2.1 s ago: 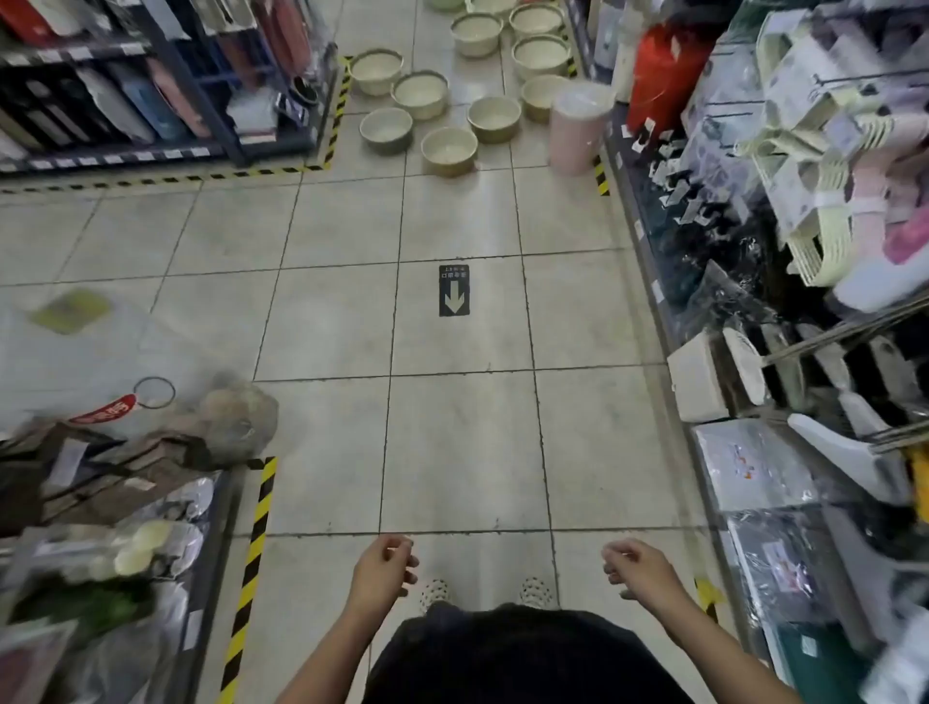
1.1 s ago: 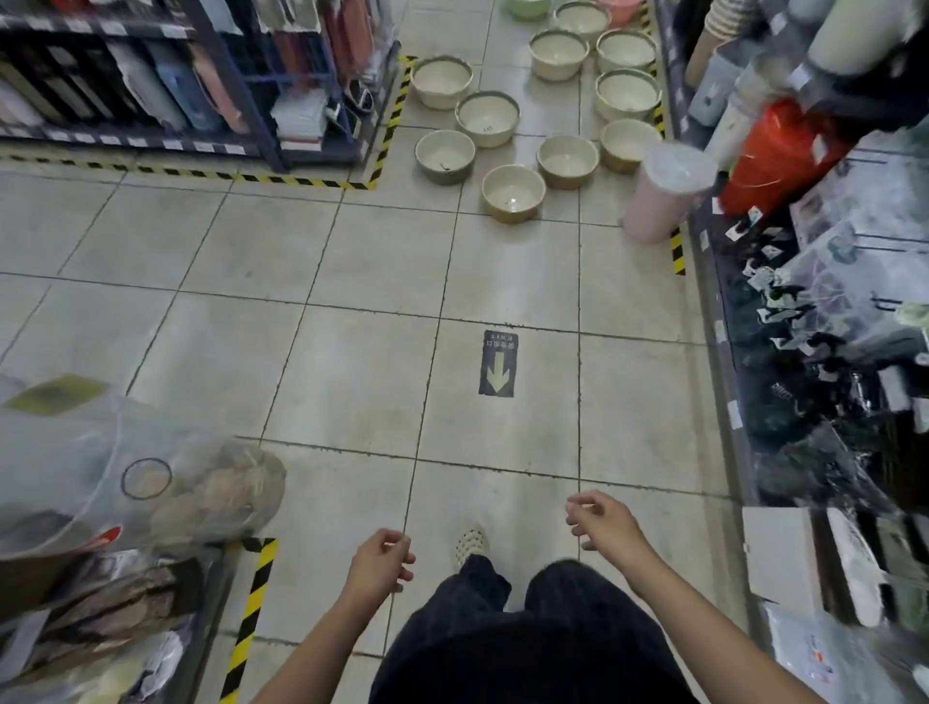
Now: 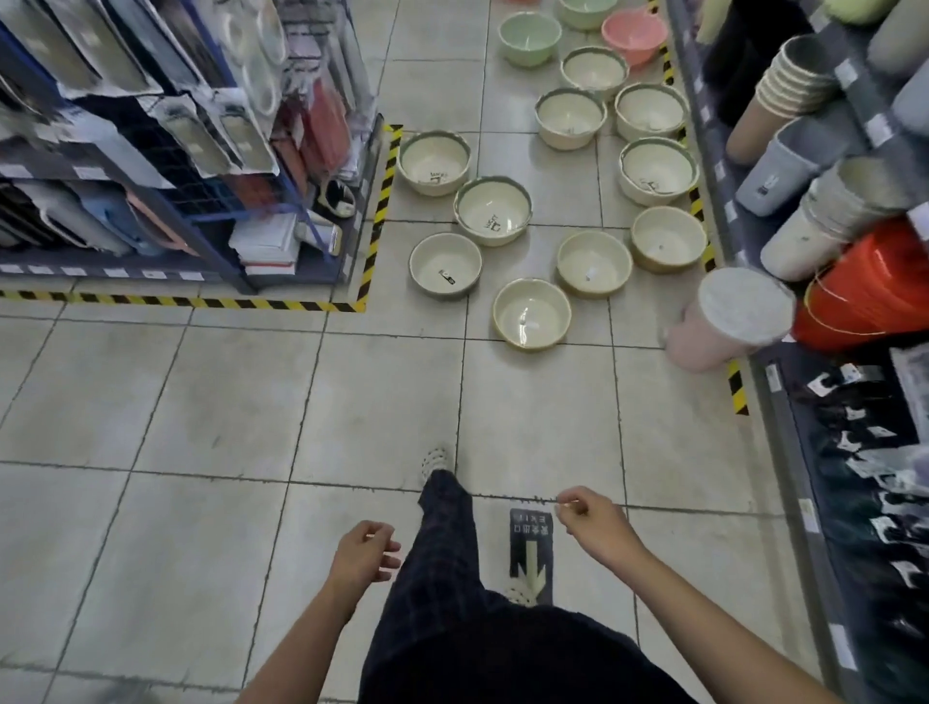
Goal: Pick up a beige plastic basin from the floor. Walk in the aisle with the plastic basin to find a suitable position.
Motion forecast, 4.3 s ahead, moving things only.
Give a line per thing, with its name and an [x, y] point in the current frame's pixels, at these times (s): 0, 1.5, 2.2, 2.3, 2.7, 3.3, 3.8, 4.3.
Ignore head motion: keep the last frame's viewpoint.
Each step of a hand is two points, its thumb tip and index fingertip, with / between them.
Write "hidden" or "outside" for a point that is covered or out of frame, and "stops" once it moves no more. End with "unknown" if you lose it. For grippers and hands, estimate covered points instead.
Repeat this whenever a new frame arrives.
beige basin with yellow rim: [531, 314] [531, 314] [532, 314] [532, 315] [521, 277] [451, 242] [446, 261] [451, 268]
left hand: [386, 534]/[392, 539] [514, 250]/[509, 256] [502, 300]/[499, 298] [500, 301]/[499, 299] [483, 266]/[483, 259] [414, 239]/[412, 235] [412, 256]/[412, 254] [416, 268]/[413, 268]
right hand: [558, 508]/[553, 505] [581, 271]/[586, 280] [562, 324]/[570, 323] [563, 325]/[569, 325] [555, 280]/[559, 281] [484, 243]/[487, 243] [477, 262]/[479, 258] [480, 270]/[487, 261]

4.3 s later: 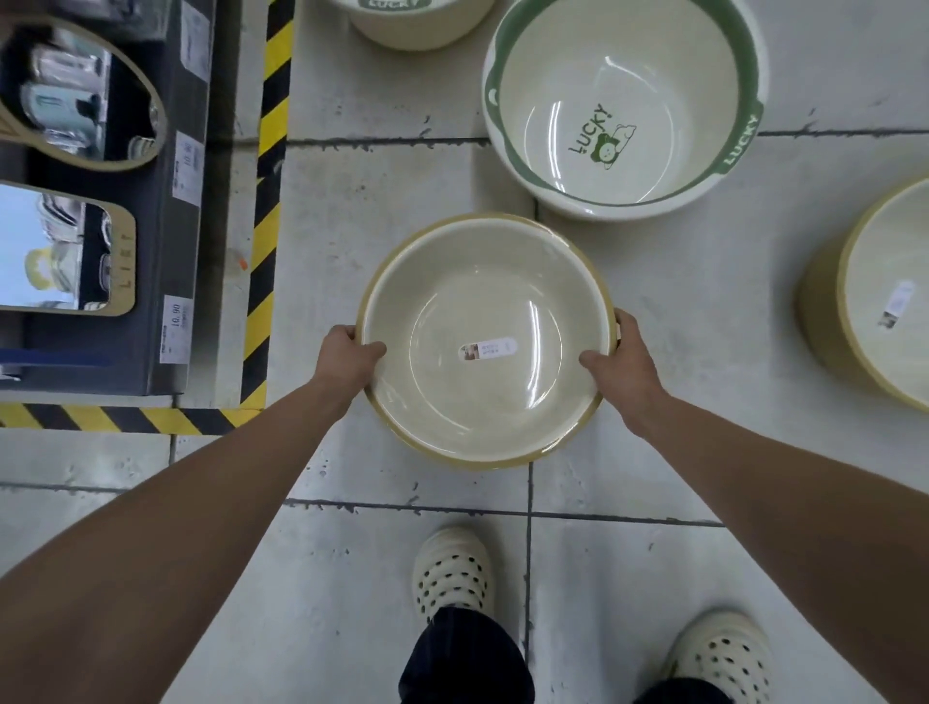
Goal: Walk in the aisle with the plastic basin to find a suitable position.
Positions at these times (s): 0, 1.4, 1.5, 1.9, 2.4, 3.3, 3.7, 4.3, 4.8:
beige basin with yellow rim: [486, 340] outside outside outside outside outside outside outside outside
left hand: [377, 349]/[367, 337] outside outside outside outside/[909, 198] outside outside outside outside
right hand: [586, 355]/[604, 309] outside outside outside outside outside outside outside outside

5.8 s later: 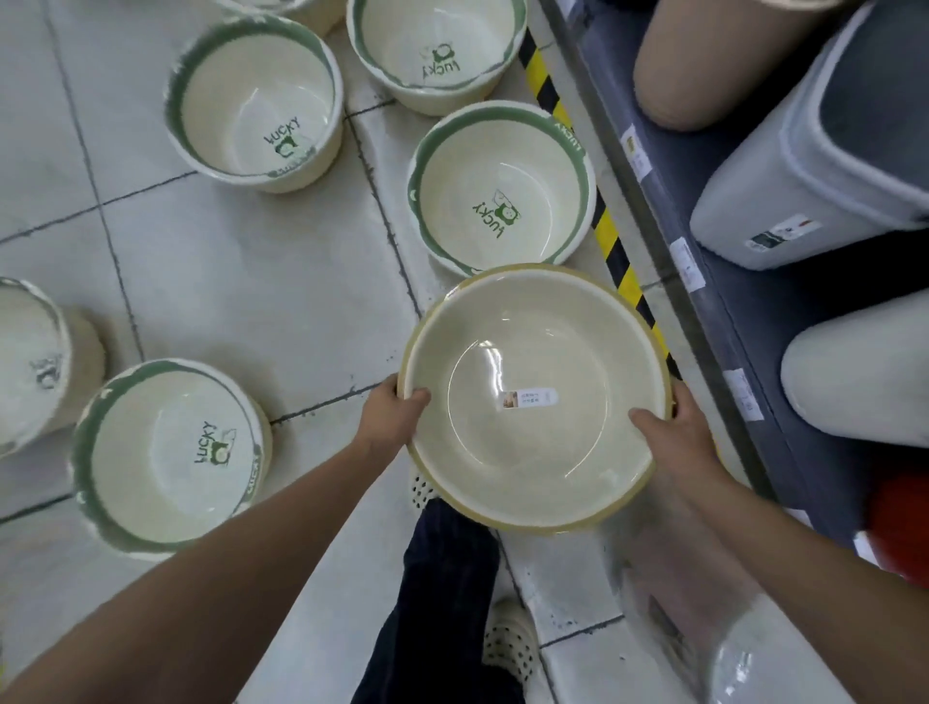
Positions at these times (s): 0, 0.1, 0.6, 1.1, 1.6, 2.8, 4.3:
beige basin with yellow rim: [536, 398] [509, 397] [196, 460] outside [45, 496] [149, 458] outside
left hand: [423, 392]/[421, 386] [393, 405]/[385, 392] [60, 544]/[61, 524] outside [5, 624]/[11, 618] [131, 543]/[121, 553] outside
right hand: [632, 412]/[649, 377] [617, 403]/[629, 365] [314, 403]/[309, 360] [55, 420]/[49, 378] [78, 397]/[75, 380] [168, 391]/[158, 381] outside

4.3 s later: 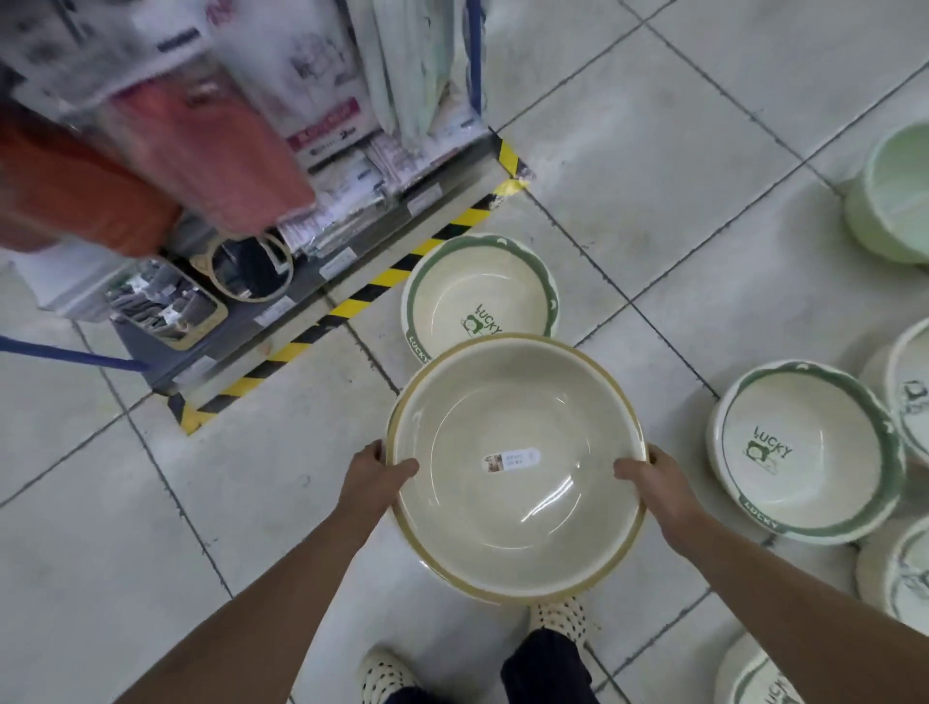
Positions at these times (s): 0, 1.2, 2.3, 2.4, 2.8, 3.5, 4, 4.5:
beige basin with yellow rim: [517, 467] [481, 279] [498, 297] [514, 288] [655, 270] [917, 634] outside outside
left hand: [413, 467]/[411, 452] [409, 279]/[412, 268] [433, 276]/[432, 269] [449, 261]/[445, 257] [586, 207]/[580, 199] outside/[920, 474] outside outside
right hand: [614, 473]/[613, 460] [542, 298]/[551, 288] [556, 315]/[569, 311] [574, 315]/[589, 308] [723, 336]/[744, 330] outside outside outside

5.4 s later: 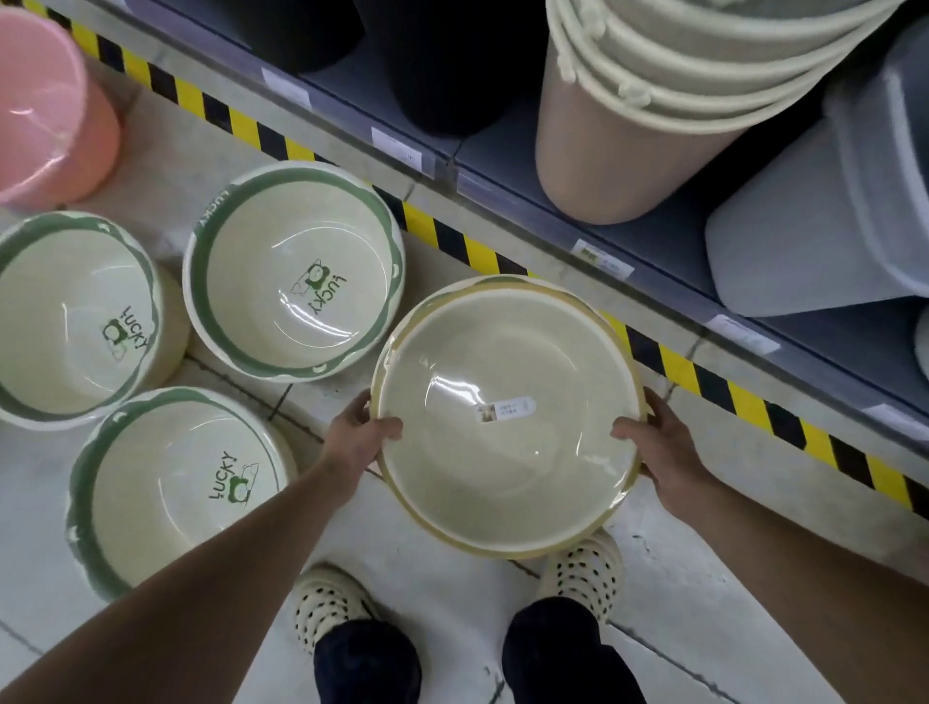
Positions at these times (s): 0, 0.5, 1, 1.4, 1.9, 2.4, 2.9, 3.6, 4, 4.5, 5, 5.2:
beige basin with yellow rim: [508, 418] [507, 419] [497, 461] [308, 425] outside [38, 578] [132, 540] [109, 545] outside [80, 256] [231, 224] [253, 246]
left hand: [402, 436]/[397, 397] [407, 434]/[406, 390] [369, 485]/[377, 433] [115, 502]/[157, 415] outside outside [52, 641]/[55, 597] [11, 648]/[24, 597] outside outside [120, 296]/[123, 259] [150, 305]/[159, 281]
right hand: [612, 434]/[621, 391] [600, 426]/[611, 389] [612, 456]/[618, 411] [455, 394]/[466, 349] [8, 517]/[62, 446] [136, 501]/[133, 468] [186, 485]/[209, 440] [174, 484]/[189, 436] [117, 408]/[136, 344] [228, 204]/[205, 163] [333, 191]/[333, 173] [346, 219]/[337, 195]

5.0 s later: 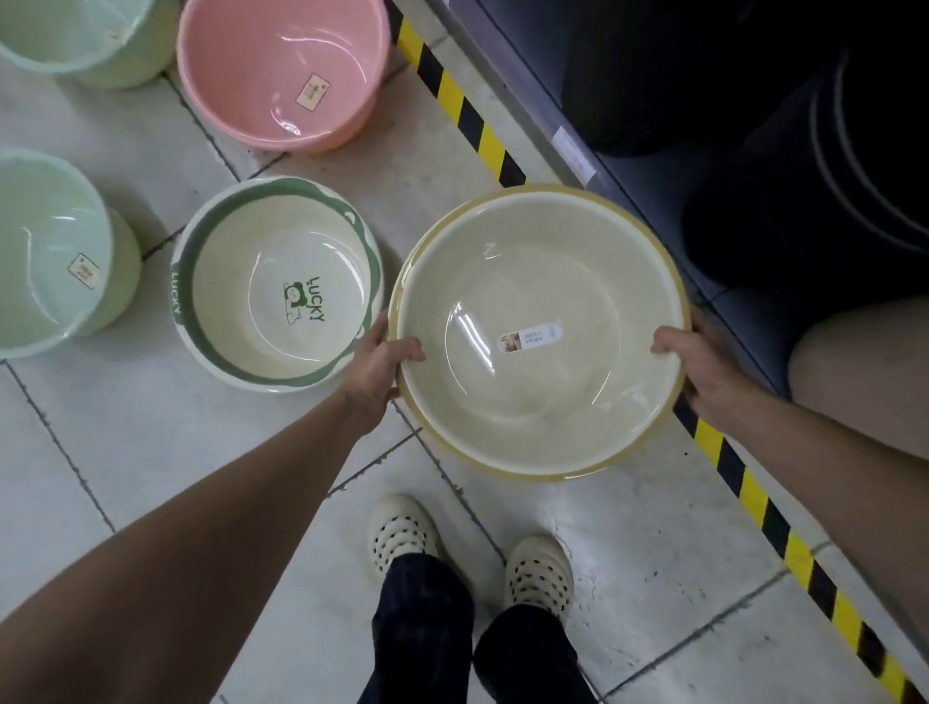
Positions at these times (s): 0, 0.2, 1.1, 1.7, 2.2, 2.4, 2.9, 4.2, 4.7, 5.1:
beige basin with yellow rim: [539, 332] [528, 340] [524, 343] [454, 369] [104, 294] [92, 262] [201, 248] [262, 281] [234, 269] outside
left hand: [420, 363]/[419, 314] [422, 362]/[417, 324] [427, 359]/[418, 318] [298, 426]/[306, 361] outside outside [96, 328]/[111, 298] [156, 302]/[169, 294] [132, 309]/[154, 298] outside
right hand: [653, 351]/[642, 316] [629, 359]/[620, 322] [616, 357]/[607, 322] [599, 367]/[579, 310] [282, 214]/[248, 134] [241, 174]/[233, 121] [293, 195]/[270, 152] [325, 236]/[339, 206] [304, 213]/[302, 179] outside/[26, 64]

